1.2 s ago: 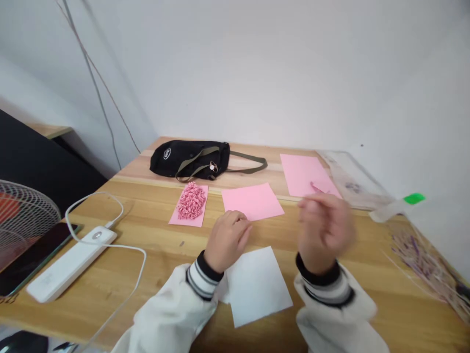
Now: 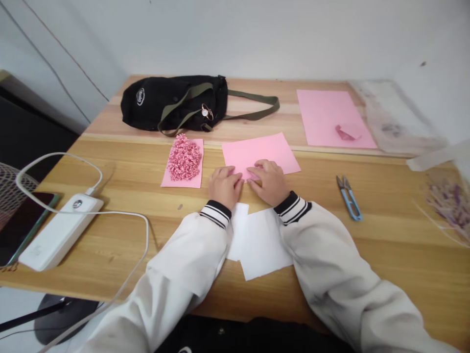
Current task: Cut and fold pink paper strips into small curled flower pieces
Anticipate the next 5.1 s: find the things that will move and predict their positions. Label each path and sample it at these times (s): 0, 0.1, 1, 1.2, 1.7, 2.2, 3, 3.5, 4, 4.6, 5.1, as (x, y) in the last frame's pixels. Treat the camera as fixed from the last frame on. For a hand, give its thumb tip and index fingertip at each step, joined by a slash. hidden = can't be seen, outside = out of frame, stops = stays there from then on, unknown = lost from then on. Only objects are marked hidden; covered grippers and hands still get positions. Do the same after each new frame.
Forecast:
blue thread snips: (349, 198) (349, 198) (349, 198) (349, 198) (346, 194) (345, 180) (265, 174) (258, 181) (255, 184) stops
left hand: (242, 180)/(242, 176) (242, 179)/(242, 176) (241, 176)/(240, 179) (239, 175)/(237, 179) (244, 168)/(240, 174) (241, 170)/(239, 178) (252, 178)/(246, 190) (241, 171)/(238, 182) (244, 175)/(239, 186) (246, 180)/(242, 188) (243, 182)/(239, 190)
right hand: (249, 180)/(247, 171) (249, 180)/(246, 172) (253, 173)/(251, 177) (253, 171)/(252, 175) (344, 203)/(350, 193) (324, 181)/(336, 187) (249, 182)/(259, 184) (259, 173)/(244, 180) (254, 177)/(257, 197) (248, 187)/(243, 192) (248, 187)/(244, 190)

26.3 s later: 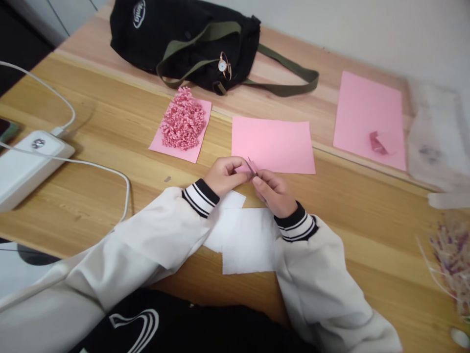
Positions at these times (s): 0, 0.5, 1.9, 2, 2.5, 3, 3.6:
right hand: (253, 178)/(251, 185) (254, 177)/(252, 187) (256, 177)/(248, 186) (255, 178)/(249, 187) (255, 178)/(248, 187) (255, 178)/(248, 188) (262, 171)/(256, 184)

